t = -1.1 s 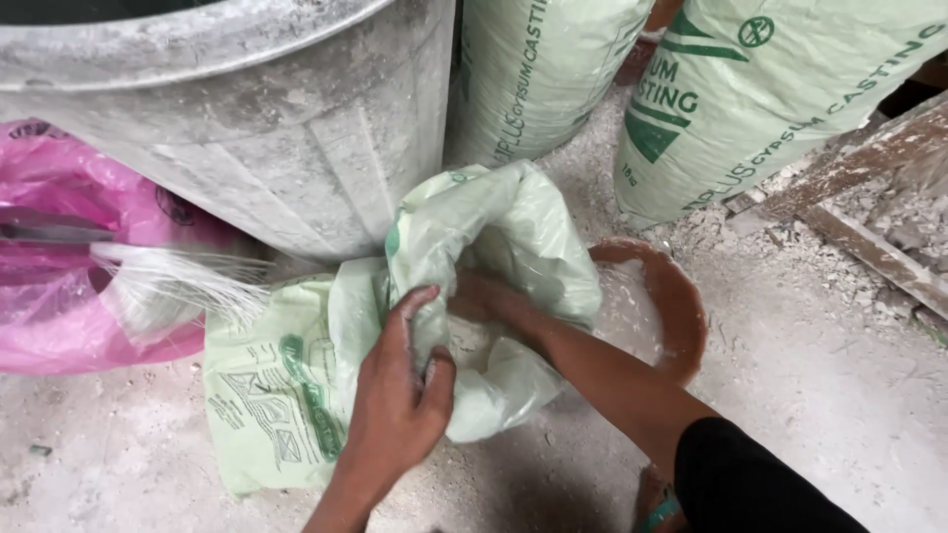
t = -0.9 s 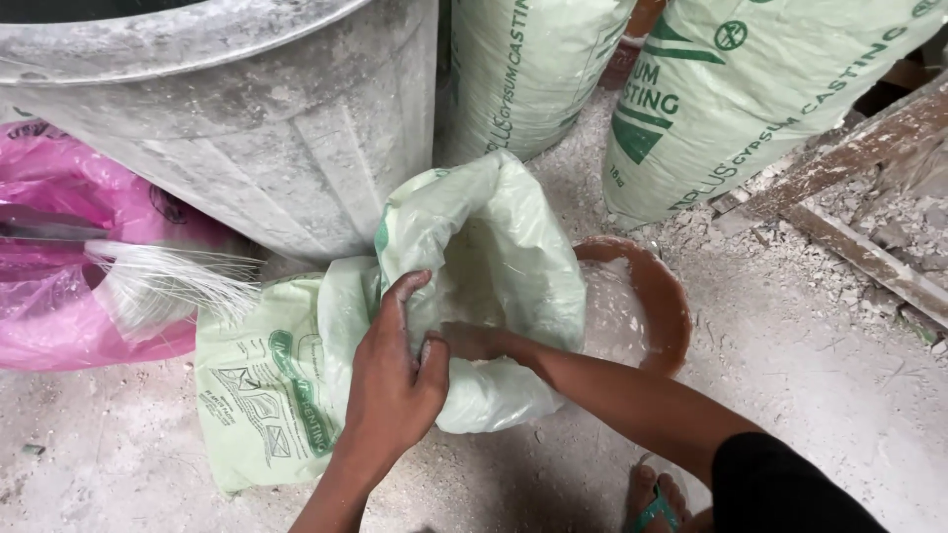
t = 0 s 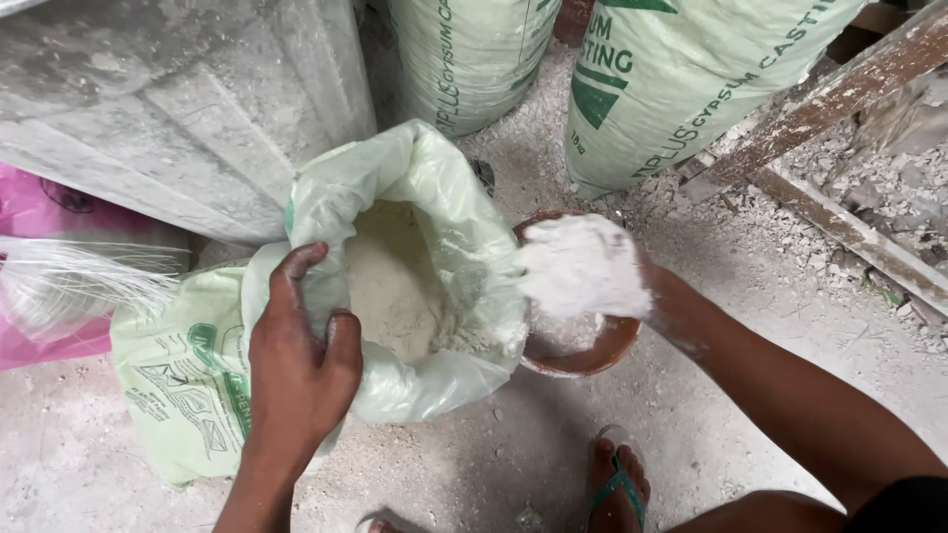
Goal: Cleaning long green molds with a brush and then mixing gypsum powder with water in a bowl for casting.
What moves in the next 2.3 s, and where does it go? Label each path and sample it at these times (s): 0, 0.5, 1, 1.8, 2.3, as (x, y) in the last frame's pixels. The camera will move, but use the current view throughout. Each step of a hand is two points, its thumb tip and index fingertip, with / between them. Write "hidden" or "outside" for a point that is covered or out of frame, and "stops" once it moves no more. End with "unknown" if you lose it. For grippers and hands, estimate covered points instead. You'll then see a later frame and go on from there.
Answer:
left hand: (337, 318)/(317, 246) (333, 320)/(308, 249) (356, 342)/(344, 267) (351, 325)/(331, 252) (358, 299)/(336, 234)
right hand: (543, 285)/(533, 290) (595, 262)/(585, 257) (387, 276)/(375, 248) unknown

